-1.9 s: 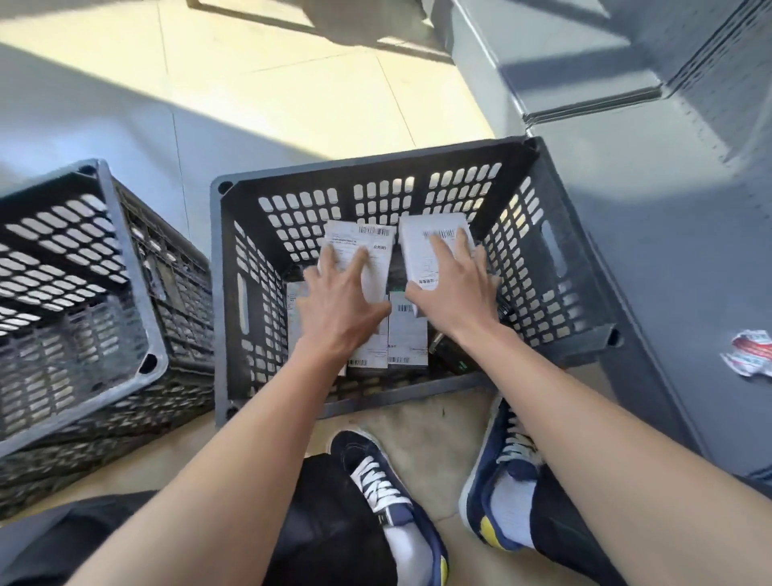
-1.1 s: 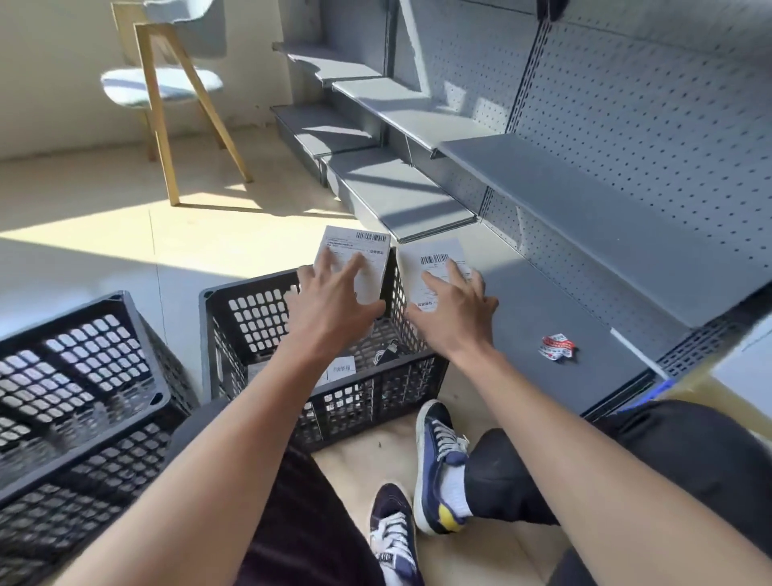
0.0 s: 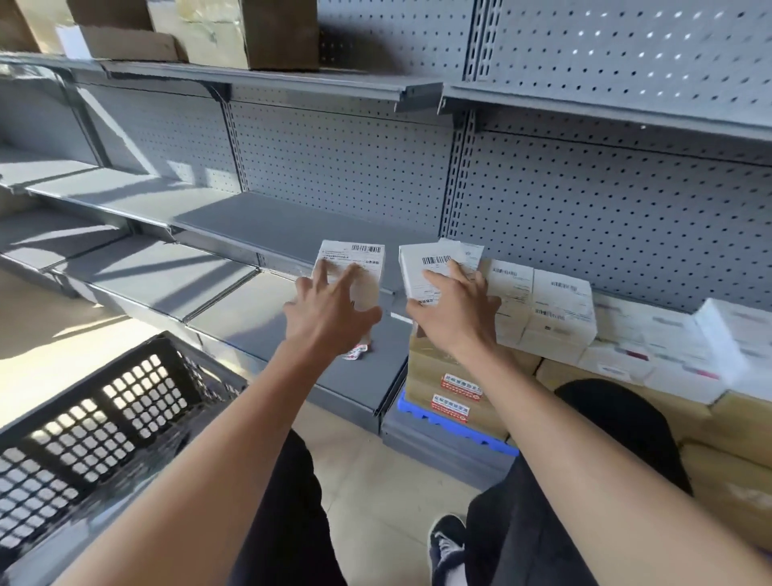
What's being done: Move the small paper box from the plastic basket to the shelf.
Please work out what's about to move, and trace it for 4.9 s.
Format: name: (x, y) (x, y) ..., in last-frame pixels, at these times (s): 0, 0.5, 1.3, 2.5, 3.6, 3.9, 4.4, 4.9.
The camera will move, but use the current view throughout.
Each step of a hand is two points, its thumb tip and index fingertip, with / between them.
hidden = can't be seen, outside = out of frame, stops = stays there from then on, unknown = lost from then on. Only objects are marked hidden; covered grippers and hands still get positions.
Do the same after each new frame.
white paper box with barcode label: (349, 278) (473, 266) (558, 282) (552, 290) (566, 297) (566, 296) (639, 306) (706, 332)
white paper box with barcode label: (434, 278) (578, 293) (646, 312) (627, 322) stops
left hand: (381, 309)/(359, 268) (506, 297)/(483, 252) (588, 315)/(566, 275) (585, 312)/(560, 278) (511, 294)/(526, 276) (509, 306)/(521, 297) (569, 316)/(572, 303) (626, 346)/(631, 331)
right hand: (411, 299)/(424, 271) (546, 305)/(567, 279) (615, 315)/(635, 299) (620, 317)/(612, 307) (532, 312)/(556, 287) (530, 318)/(557, 292) (611, 330)/(621, 303) (678, 356)/(687, 329)

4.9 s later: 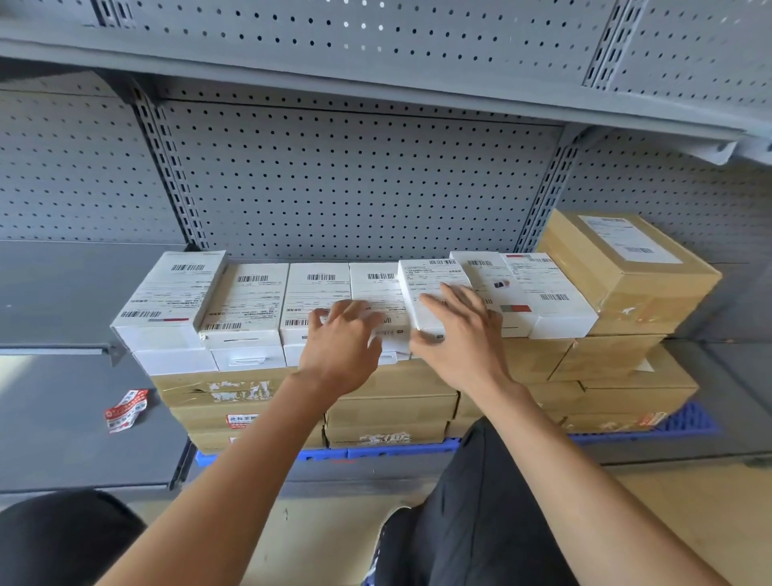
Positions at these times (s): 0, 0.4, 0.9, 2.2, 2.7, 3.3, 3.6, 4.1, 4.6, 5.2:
left hand: (378, 333)/(383, 312) (372, 334)/(382, 312) (365, 332)/(378, 315) (366, 341)/(375, 317) (367, 335)/(373, 309) (253, 322)/(245, 285) (203, 328)/(169, 285) (194, 335)/(180, 298) (203, 334)/(182, 299) (236, 339)/(228, 304)
right hand: (416, 333)/(424, 298) (418, 330)/(427, 295) (418, 329)/(428, 295) (412, 332)/(415, 297) (408, 330)/(407, 291) (301, 332)/(304, 287) (247, 332)/(249, 285) (259, 336)/(257, 303) (261, 338)/(260, 301) (282, 332)/(278, 296)

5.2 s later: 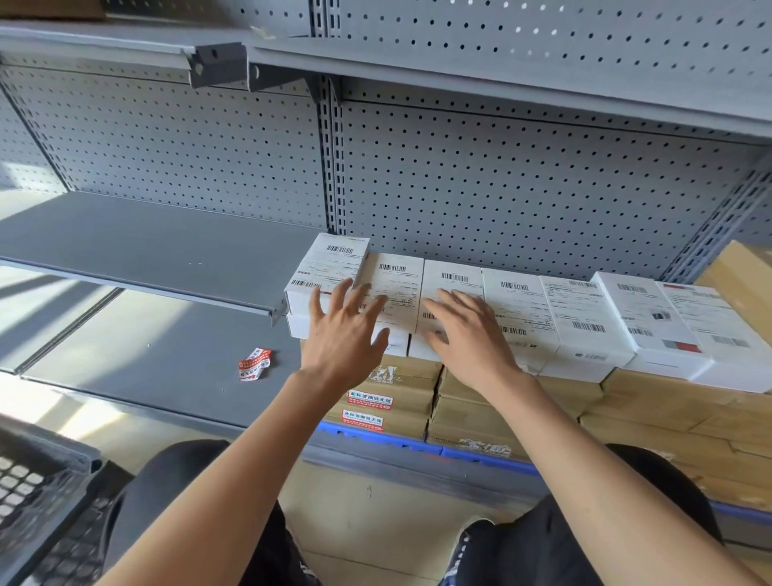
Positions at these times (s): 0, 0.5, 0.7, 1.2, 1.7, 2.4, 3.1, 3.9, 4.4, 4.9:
left hand: (387, 325)/(382, 291) (462, 344)/(458, 311) (490, 349)/(486, 316) (463, 341)/(452, 304) (267, 352)/(253, 317) outside outside outside outside outside
right hand: (428, 325)/(426, 291) (493, 352)/(491, 314) (528, 359)/(527, 323) (511, 350)/(505, 310) (310, 336)/(302, 313) outside outside outside outside outside

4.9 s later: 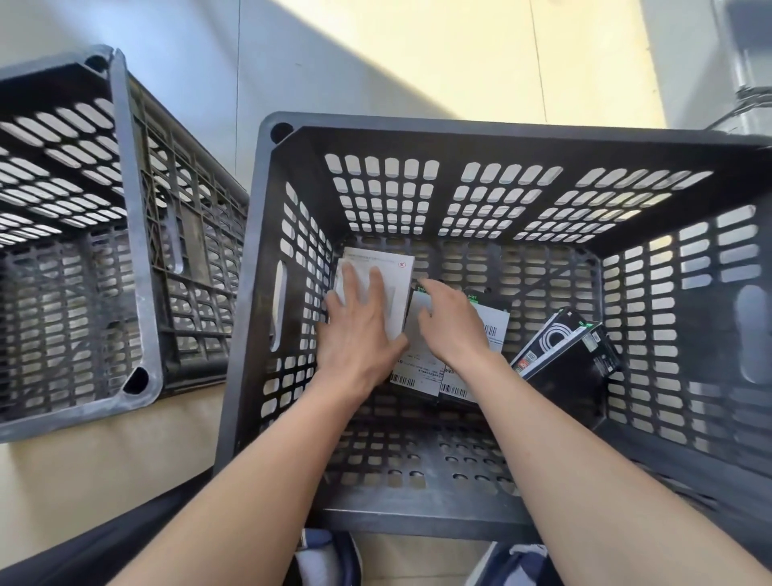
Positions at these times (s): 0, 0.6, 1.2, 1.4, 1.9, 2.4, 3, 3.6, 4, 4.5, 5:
white paper box with barcode label: (365, 298) (365, 298) (365, 298) (365, 298) (368, 313) (374, 307) (379, 306) (385, 306) (526, 521) hidden hidden
white paper box with plain back and labeled front: (372, 301) (366, 303) (397, 323) (426, 324) (446, 323) (464, 325) (470, 324) (519, 322) (771, 520) hidden hidden
left hand: (403, 332)/(374, 269) (397, 343)/(372, 275) (426, 355)/(399, 291) (434, 368)/(423, 296) (406, 331)/(403, 285) (378, 340)/(384, 305) (400, 348)/(385, 287) (423, 351)/(403, 271) (535, 523)/(552, 375) unknown
right hand: (427, 308)/(421, 278) (416, 329)/(412, 292) (443, 305)/(427, 302) (451, 315)/(446, 296) (445, 316)/(471, 276) (439, 338)/(473, 282) (428, 346)/(473, 284) (469, 352)/(516, 275) (614, 525)/outside unknown

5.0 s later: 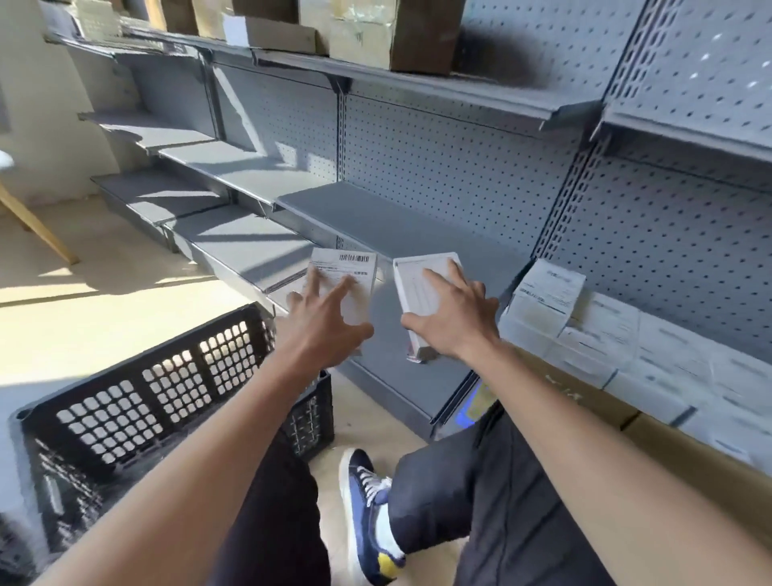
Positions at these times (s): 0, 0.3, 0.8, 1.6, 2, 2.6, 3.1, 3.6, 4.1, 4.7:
white paper box with barcode label: (340, 288) (441, 283) (565, 275) (568, 271) (564, 274) (565, 276) (571, 274) (561, 277) stops
white paper box with plain back and labeled front: (429, 296) (540, 305) (661, 308) (653, 303) (644, 302) (647, 303) (660, 294) (679, 283) (662, 283) (661, 307)
left hand: (370, 329)/(354, 275) (467, 328)/(453, 272) (588, 316)/(573, 269) (593, 299)/(581, 267) (588, 291)/(576, 270) (593, 293)/(579, 275) (589, 280)/(583, 263) (639, 286)/(658, 296) (624, 302)/(630, 281) (597, 332)/(621, 312)
right hand: (403, 316)/(423, 273) (505, 320)/(530, 278) (614, 319)/(640, 285) (608, 313)/(637, 283) (600, 311)/(626, 289) (605, 309)/(634, 286) (622, 301)/(645, 273) (667, 281)/(648, 260) (688, 289)/(687, 274) (612, 347)/(661, 304)

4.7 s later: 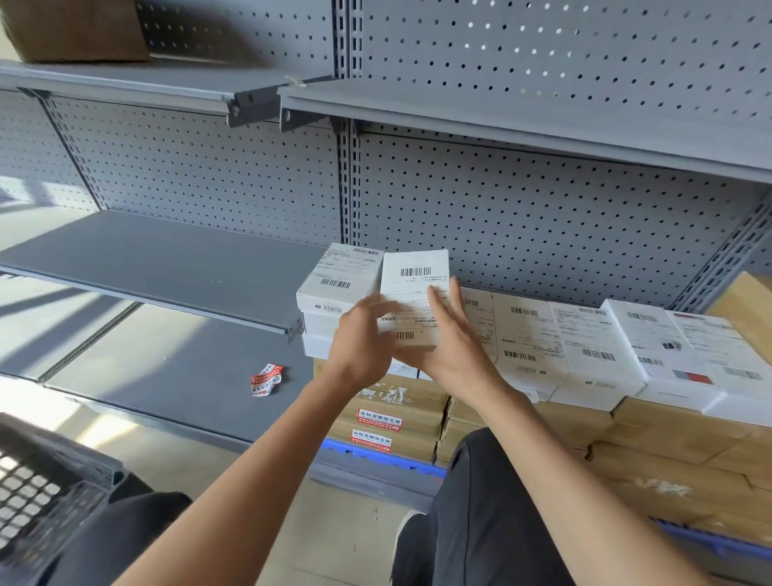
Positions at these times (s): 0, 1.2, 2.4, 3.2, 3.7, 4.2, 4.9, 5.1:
white paper box with plain back and labeled front: (414, 297) (398, 300) (390, 314) hidden hidden hidden hidden hidden
left hand: (379, 333)/(397, 302) (330, 330)/(357, 301) (205, 386)/(198, 352) outside outside outside outside outside
right hand: (391, 347)/(428, 284) (396, 331)/(388, 303) (249, 363)/(241, 332) outside outside outside outside outside

